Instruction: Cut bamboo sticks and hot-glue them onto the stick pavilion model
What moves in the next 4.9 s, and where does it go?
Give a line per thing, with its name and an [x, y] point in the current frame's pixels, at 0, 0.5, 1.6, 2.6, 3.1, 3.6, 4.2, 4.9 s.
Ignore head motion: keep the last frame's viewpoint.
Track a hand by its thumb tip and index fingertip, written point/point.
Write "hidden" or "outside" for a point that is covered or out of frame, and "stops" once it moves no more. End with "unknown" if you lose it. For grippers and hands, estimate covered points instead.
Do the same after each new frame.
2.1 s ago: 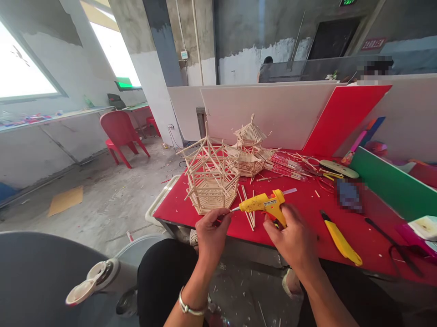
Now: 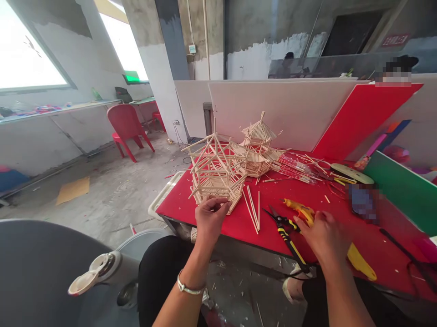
short bamboo stick: [224, 203] [228, 195] [231, 192] stops
left hand: [230, 200]/[228, 200] [231, 196]/[233, 194] [230, 195]/[235, 192] [228, 196]/[235, 195] [228, 197]/[236, 194] [229, 197]/[235, 194] [230, 194]/[232, 199] [235, 194]/[234, 199]
right hand: [297, 213]/[312, 213] [241, 202]/[237, 194] [236, 199]/[231, 190] [237, 199]/[231, 191] stops

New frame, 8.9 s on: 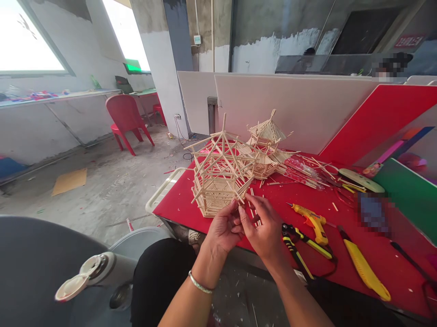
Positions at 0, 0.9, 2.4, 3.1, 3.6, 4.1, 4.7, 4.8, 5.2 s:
yellow hot glue gun: [312, 217] [312, 217] [312, 217] [312, 217] [316, 218] [333, 210] [258, 235] [255, 233] [250, 230]
left hand: [237, 200]/[239, 204] [240, 201]/[239, 204] [238, 203]/[235, 206] [236, 201]/[231, 206] [232, 198]/[230, 213] [234, 200]/[231, 205] stops
right hand: [245, 209]/[245, 195] [245, 207]/[241, 201] [263, 219]/[259, 209] [274, 229]/[271, 218] [317, 229]/[321, 227] [324, 224]/[325, 224] [256, 259]/[258, 240] [256, 256]/[256, 238] [250, 250]/[252, 233]

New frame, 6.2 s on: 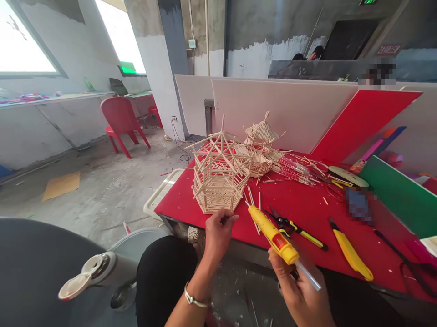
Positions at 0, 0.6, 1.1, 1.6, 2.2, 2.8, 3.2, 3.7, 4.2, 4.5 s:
yellow hot glue gun: [274, 236] [300, 222] [313, 224] [302, 221] [291, 210] [295, 210] [303, 197] [289, 187] [277, 176] [273, 176]
left hand: [237, 215]/[235, 220] [240, 224]/[235, 233] [205, 207]/[202, 207] [225, 219]/[225, 220] [211, 216]/[211, 226] [207, 196]/[209, 201] [199, 190]/[200, 196] [210, 186]/[210, 193] [215, 183]/[214, 192] [214, 183]/[214, 191]
right hand: [273, 259]/[270, 247] [297, 240]/[295, 230] [315, 246]/[304, 240] [306, 242]/[296, 239] [295, 227]/[287, 232] [291, 221]/[292, 220] [291, 211]/[301, 206] [296, 197]/[302, 187] [294, 185]/[295, 176] [292, 185]/[292, 177]

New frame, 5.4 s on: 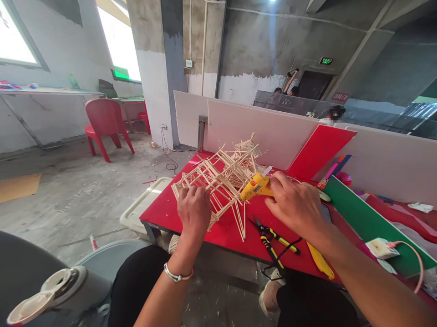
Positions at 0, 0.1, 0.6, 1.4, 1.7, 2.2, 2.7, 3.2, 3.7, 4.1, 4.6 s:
yellow hot glue gun: [257, 186] [258, 186] [259, 186] [262, 184] [263, 185] [263, 189] [248, 190] [235, 192] [230, 192] [227, 195] [225, 195]
open-frame stick pavilion model: [216, 184] [216, 184] [216, 184] [217, 184] [213, 183] [208, 184] [201, 176] [205, 174] [210, 174] [208, 176] [207, 176]
left hand: [208, 190]/[207, 198] [208, 190]/[207, 198] [208, 190]/[207, 198] [207, 191]/[206, 199] [201, 194]/[201, 200] [186, 198]/[186, 201] [195, 204]/[197, 205] [202, 203]/[206, 203] [209, 205]/[210, 203] stops
right hand: [272, 193]/[271, 187] [272, 193]/[270, 186] [275, 193]/[273, 188] [278, 192]/[275, 186] [277, 193]/[276, 187] [266, 202]/[267, 196] [242, 202]/[256, 196] [241, 205]/[247, 197] [238, 205]/[241, 199] [236, 207]/[238, 201] [236, 207]/[237, 201]

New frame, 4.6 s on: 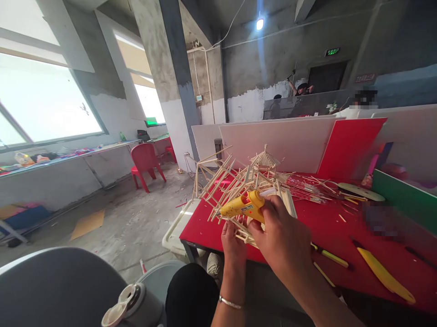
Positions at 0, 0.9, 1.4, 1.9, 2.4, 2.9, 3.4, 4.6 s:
yellow hot glue gun: [247, 205] [248, 206] [249, 208] [250, 210] [250, 211] [293, 221] [314, 215] [311, 219]
left hand: [235, 219]/[236, 218] [234, 219]/[235, 219] [234, 218]/[235, 217] [231, 218]/[234, 216] [230, 220]/[232, 221] [221, 221]/[223, 226] [227, 222]/[226, 224] [257, 227]/[264, 232]
right hand: [257, 215]/[258, 209] [256, 217]/[259, 212] [261, 220]/[262, 214] [262, 220]/[263, 215] [260, 221]/[262, 216] [291, 228]/[302, 231] [313, 222]/[317, 226] [298, 241]/[296, 239]

